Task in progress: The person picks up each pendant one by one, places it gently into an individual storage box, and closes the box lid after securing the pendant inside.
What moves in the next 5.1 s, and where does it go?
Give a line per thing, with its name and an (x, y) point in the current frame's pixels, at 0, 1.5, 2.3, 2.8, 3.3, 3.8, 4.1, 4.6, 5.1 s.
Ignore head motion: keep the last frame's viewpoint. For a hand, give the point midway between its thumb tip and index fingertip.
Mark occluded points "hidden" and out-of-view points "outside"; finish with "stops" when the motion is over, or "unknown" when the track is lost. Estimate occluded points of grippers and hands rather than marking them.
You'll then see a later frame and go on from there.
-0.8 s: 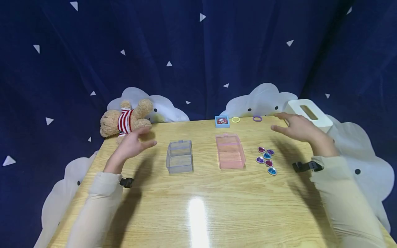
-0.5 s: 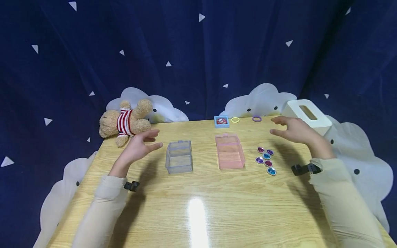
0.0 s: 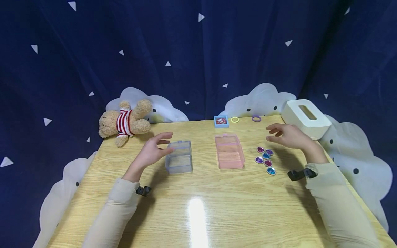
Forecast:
magenta teardrop pendant: (261, 149) (261, 149) (261, 149) (261, 149) (257, 147) (246, 147) (241, 149) (234, 152) (232, 156)
left hand: (175, 141) (218, 152) (223, 152) stops
right hand: (268, 134) (263, 146) (261, 150) (261, 151) (258, 148) (247, 149) (242, 150) (237, 152) (234, 157)

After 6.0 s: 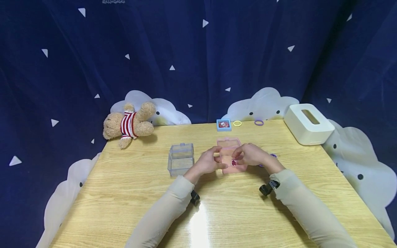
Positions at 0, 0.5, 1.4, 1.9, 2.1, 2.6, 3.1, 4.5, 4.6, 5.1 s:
purple teardrop pendant: (262, 164) (262, 164) (262, 164) (261, 163) (261, 163) (254, 154) (243, 150) (235, 158) (233, 158) (231, 158)
right hand: (236, 161) (242, 151) (260, 160) (262, 164) (262, 164) (256, 155) (245, 151) (236, 159) (236, 159) (239, 153)

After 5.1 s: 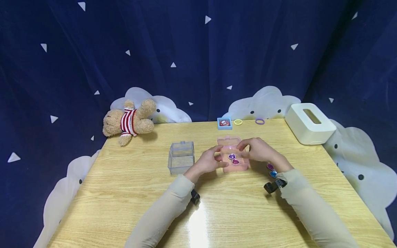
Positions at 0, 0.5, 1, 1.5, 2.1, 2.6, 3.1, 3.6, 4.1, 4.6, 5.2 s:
purple teardrop pendant: (275, 155) (275, 155) (275, 155) (275, 155) (275, 154) (269, 151) (255, 149) (241, 152) (236, 157) (234, 160) (228, 166)
right hand: (240, 152) (256, 148) (271, 151) (275, 155) (275, 155) (269, 152) (257, 150) (244, 153) (239, 157) (238, 159) (239, 156)

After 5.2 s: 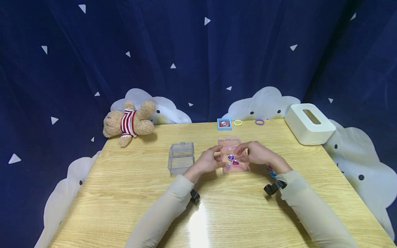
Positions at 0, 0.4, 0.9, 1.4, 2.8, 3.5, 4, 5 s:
blue teardrop pendant: (271, 160) (271, 160) (271, 160) (271, 160) (271, 160) (270, 159) (269, 158) (250, 149)
left hand: (226, 154) (224, 151) (210, 151) (189, 152) (172, 159) stops
right hand: (239, 157) (242, 152) (249, 148) (256, 148) (271, 159) (270, 159) (268, 158) (251, 150)

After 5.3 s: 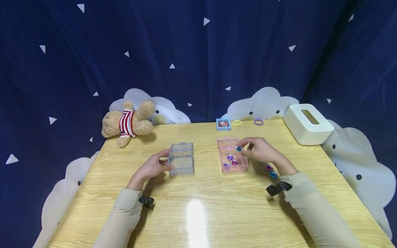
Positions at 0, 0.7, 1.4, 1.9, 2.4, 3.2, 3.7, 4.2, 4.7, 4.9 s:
blue teardrop pendant: (239, 149) (215, 154) (197, 155) (186, 159) (184, 162) (183, 164) (185, 169) stops
right hand: (241, 150) (216, 155) (198, 156) (188, 160) (185, 163) (185, 164) (185, 164) (189, 157) (201, 151) (208, 149)

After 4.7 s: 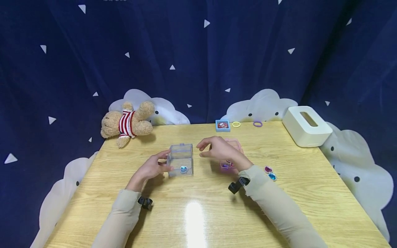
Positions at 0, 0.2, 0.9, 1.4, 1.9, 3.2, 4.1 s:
magenta teardrop pendant: (268, 169) (268, 169) (268, 169) (268, 169) (268, 169) (268, 168) (264, 163)
right hand: (200, 152) (207, 150) (232, 149) (245, 152) (258, 160) (267, 169) (263, 163)

